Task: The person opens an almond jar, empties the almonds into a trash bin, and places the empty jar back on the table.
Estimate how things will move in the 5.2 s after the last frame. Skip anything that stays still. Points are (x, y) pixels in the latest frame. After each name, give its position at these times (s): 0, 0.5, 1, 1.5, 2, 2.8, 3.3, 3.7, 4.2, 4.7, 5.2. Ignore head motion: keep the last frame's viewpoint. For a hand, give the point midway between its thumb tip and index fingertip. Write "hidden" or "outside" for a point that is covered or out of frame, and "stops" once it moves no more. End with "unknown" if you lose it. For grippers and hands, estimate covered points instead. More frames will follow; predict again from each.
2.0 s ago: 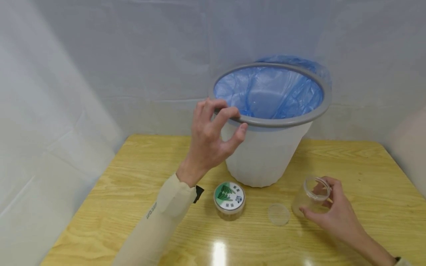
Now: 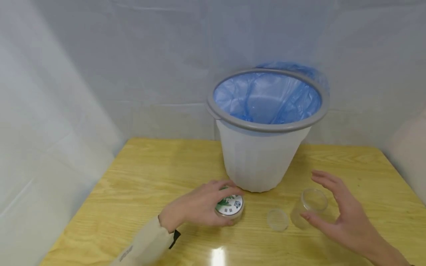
clear almond jar: (230, 213) (230, 212) (229, 212) (233, 205) (240, 196) (253, 205) (259, 212) (262, 213) stops
jar lid with green and white label: (229, 203) (229, 202) (226, 204) (224, 198) (227, 192) (239, 199) (246, 204) (249, 206) (247, 212) stops
left hand: (232, 205) (231, 205) (227, 206) (225, 199) (229, 193) (237, 194) (243, 196) (245, 200) (243, 208) stops
right hand: (297, 193) (287, 196) (281, 196) (280, 197) (277, 201) (264, 208) (258, 212) (258, 211) (257, 212) (253, 215) (252, 213)

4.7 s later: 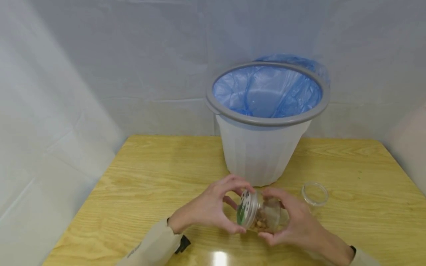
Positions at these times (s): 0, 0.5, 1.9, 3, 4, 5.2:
clear almond jar: (263, 213) (263, 210) (258, 213) (254, 210) (249, 212) (250, 211)
jar lid with green and white label: (247, 208) (246, 206) (243, 209) (238, 205) (232, 210) (233, 207)
left hand: (243, 207) (242, 204) (246, 206) (240, 201) (230, 208) (232, 203)
right hand: (254, 210) (252, 207) (245, 208) (240, 205) (237, 208) (237, 208)

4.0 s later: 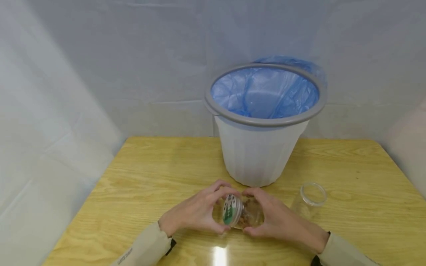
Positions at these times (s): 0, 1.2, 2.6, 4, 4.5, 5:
left hand: (229, 209) (231, 203) (232, 203) (233, 202) (232, 200) (231, 207)

